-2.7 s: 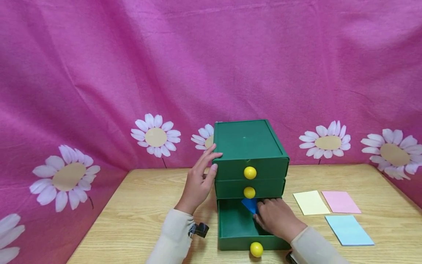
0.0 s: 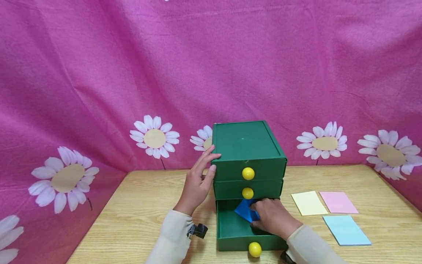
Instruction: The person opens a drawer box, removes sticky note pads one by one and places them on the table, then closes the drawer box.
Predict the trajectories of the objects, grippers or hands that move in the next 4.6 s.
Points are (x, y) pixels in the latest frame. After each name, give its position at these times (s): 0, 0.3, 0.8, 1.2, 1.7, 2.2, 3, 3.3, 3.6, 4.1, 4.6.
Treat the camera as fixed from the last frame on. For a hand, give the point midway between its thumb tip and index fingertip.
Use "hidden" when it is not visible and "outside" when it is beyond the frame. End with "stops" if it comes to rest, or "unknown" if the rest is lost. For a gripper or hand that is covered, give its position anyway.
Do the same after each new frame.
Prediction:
dark blue sticky note pad: (248, 210) (248, 211) (246, 213) (248, 213) (251, 212) (255, 212) (264, 212) (269, 213) (274, 214) (280, 217) (288, 217)
right hand: (252, 215) (252, 213) (250, 214) (251, 215) (253, 213) (256, 215) (264, 214) (269, 216) (275, 218) (281, 220) (287, 219)

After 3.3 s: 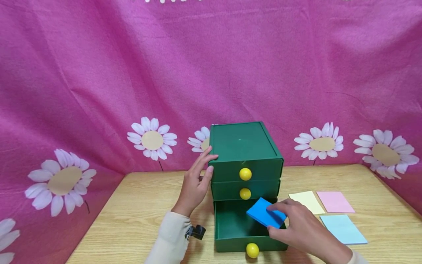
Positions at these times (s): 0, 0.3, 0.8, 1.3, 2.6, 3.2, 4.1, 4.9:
dark blue sticky note pad: (266, 213) (272, 214) (277, 217) (285, 218) (304, 210) (305, 216) (305, 225) (304, 230)
right hand: (266, 217) (273, 218) (278, 220) (284, 219) (301, 209) (303, 215) (301, 225) (298, 228)

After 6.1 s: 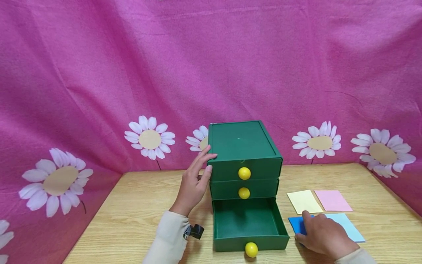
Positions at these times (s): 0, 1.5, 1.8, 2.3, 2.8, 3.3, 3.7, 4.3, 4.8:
dark blue sticky note pad: (303, 228) (303, 228) (303, 228) (310, 233) stops
right hand: (299, 226) (300, 227) (300, 227) (295, 216) (289, 210) (282, 208) (276, 214) (262, 230) (254, 244)

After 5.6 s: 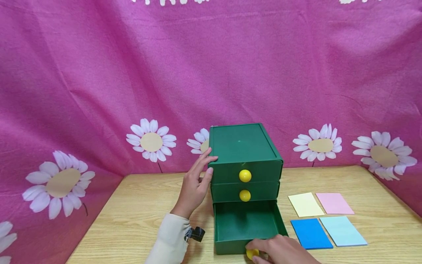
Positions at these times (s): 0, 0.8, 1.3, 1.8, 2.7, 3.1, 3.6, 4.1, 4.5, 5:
green drawer with yellow knob: (250, 229) (250, 229) (250, 227) (249, 225) (248, 220) (247, 218) (246, 214) (245, 211) stops
right hand: (250, 254) (249, 256) (248, 252) (249, 249) (247, 237) (247, 232) (246, 224) (245, 218) (245, 216) (244, 214)

